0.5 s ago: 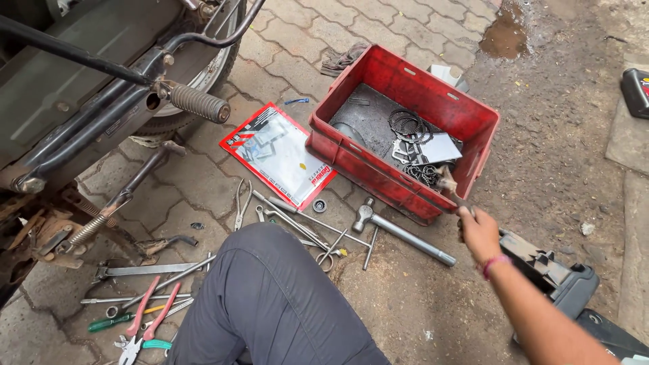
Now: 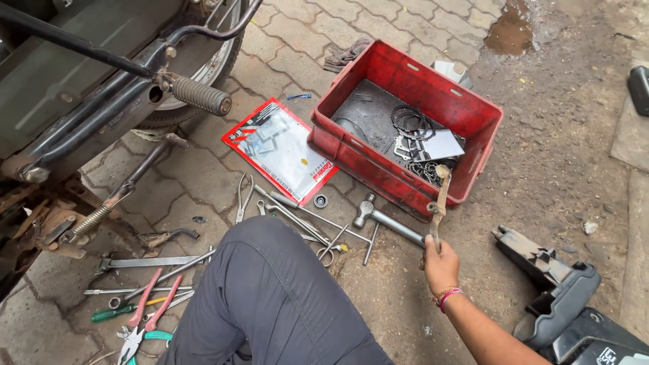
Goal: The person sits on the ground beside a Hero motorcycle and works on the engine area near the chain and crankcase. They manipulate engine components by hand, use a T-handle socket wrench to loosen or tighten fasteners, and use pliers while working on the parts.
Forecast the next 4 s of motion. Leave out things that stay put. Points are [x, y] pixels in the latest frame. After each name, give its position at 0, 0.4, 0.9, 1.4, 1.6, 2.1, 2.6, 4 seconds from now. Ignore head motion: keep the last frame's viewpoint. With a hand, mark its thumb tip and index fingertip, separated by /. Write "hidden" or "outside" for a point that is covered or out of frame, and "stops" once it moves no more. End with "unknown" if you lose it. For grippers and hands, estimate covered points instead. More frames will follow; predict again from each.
metal gear shift lever: [438, 211] [355, 211] outside outside outside outside outside outside
T-handle socket wrench: [327, 220] hidden hidden hidden hidden hidden hidden [342, 226]
right hand: [428, 237]/[424, 249] [387, 232]/[376, 253] outside outside outside outside outside [377, 249]/[379, 240]

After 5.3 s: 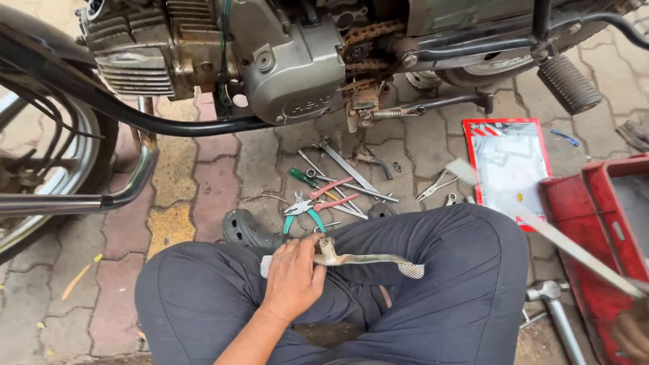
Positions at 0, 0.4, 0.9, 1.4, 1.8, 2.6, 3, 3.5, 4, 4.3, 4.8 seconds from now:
metal gear shift lever: [333, 257] [336, 263] [336, 263] [332, 275] [331, 276] [320, 260] [316, 256] [302, 246] [316, 256] [311, 249] [318, 255]
T-handle socket wrench: [553, 235] [467, 282] [456, 276] [446, 261] [438, 237] [423, 244] [417, 243] [415, 242] [411, 232] [403, 240] [396, 233]
left hand: [320, 264]/[317, 234] [322, 269]/[322, 238] [323, 270]/[323, 240] [341, 266]/[323, 254] [340, 280]/[325, 262] [332, 266]/[320, 250] [329, 262]/[317, 247] [319, 251]/[307, 240] [328, 260]/[315, 250] [326, 255]/[314, 244] [332, 261]/[320, 249]
right hand: [648, 293]/[617, 288] [557, 308]/[536, 298] [526, 278]/[551, 309] [531, 235]/[523, 254] [586, 208]/[526, 227] [503, 207]/[510, 176] [543, 197]/[501, 218] [497, 208]/[485, 199] [592, 231]/[519, 179] [508, 193]/[488, 233] [579, 212]/[492, 197]

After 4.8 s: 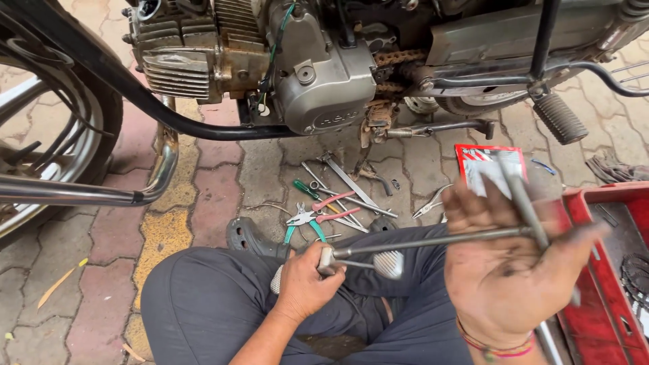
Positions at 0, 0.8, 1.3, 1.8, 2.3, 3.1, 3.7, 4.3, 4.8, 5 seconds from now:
metal gear shift lever: [330, 263] [334, 267] [343, 273] [339, 277] [341, 273] [336, 269] [337, 271] [340, 274] [341, 279] [340, 280]
T-handle socket wrench: [436, 241] [448, 242] [449, 252] [457, 265] [449, 257] [447, 252] [598, 235] [434, 223] stops
left hand: [343, 269]/[332, 257] [348, 273]/[337, 252] [351, 280]/[346, 251] [345, 272]/[344, 248] [345, 272]/[346, 251] [345, 269]/[342, 245] [345, 268]/[339, 255] [350, 275]/[343, 243] [352, 280]/[326, 230] [351, 286]/[328, 231]
right hand: [607, 231]/[540, 212] [544, 211]/[532, 178] [557, 206]/[562, 256] [533, 235]/[524, 221] [573, 212]/[548, 241] [570, 216]/[539, 235] outside [530, 278]/[522, 282] [368, 255]/[363, 256] [351, 255]/[348, 260]

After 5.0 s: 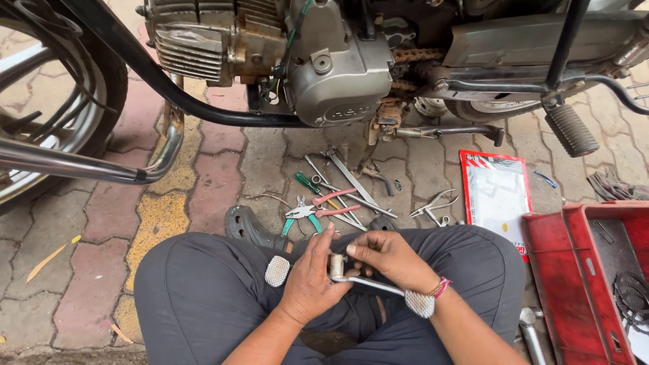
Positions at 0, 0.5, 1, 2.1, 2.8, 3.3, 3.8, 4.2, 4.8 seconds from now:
metal gear shift lever: [341, 275] [341, 274] [341, 273] [341, 274] [342, 278] [343, 277] [331, 242] [360, 207] [365, 138]
small bolt: [348, 259] [346, 260] [349, 258] [347, 262] [344, 265] [346, 263] [443, 209] hidden hidden
left hand: [352, 281]/[331, 225] [352, 280]/[334, 225] [353, 280]/[337, 226] [332, 279]/[341, 234] [330, 278]/[341, 239] [334, 283]/[343, 237] [337, 249]/[321, 214] [364, 219]/[352, 200] [359, 152]/[360, 133]
right hand: [353, 250]/[349, 255] [348, 264]/[348, 255] [354, 269]/[354, 258] [354, 270]/[353, 259] [351, 269]/[349, 259] [352, 268]/[349, 259] [457, 208]/[452, 207] [377, 215]/[370, 207] [362, 146]/[355, 147]

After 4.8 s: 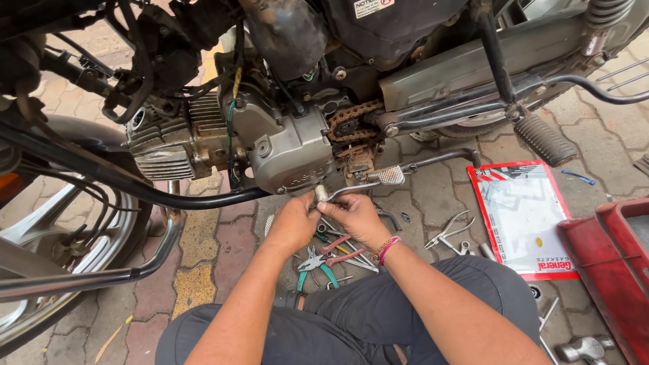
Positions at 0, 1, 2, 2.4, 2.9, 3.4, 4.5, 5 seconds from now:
metal gear shift lever: [324, 197] [325, 190] [331, 189] [322, 216] [253, 290] [303, 332] [341, 330] [341, 328]
left hand: [319, 213]/[320, 193] [324, 200]/[319, 194] [307, 211]/[307, 200] [306, 241]/[306, 232] [243, 322]/[244, 316] [268, 345]/[278, 324] [328, 325]/[331, 309] [327, 319]/[331, 305]
right hand: [322, 206]/[321, 205] [326, 198]/[324, 202] [335, 190]/[332, 188] [335, 210]/[332, 202] [319, 214]/[318, 181] [400, 178]/[395, 179] [368, 257]/[370, 253] [364, 251]/[366, 243]

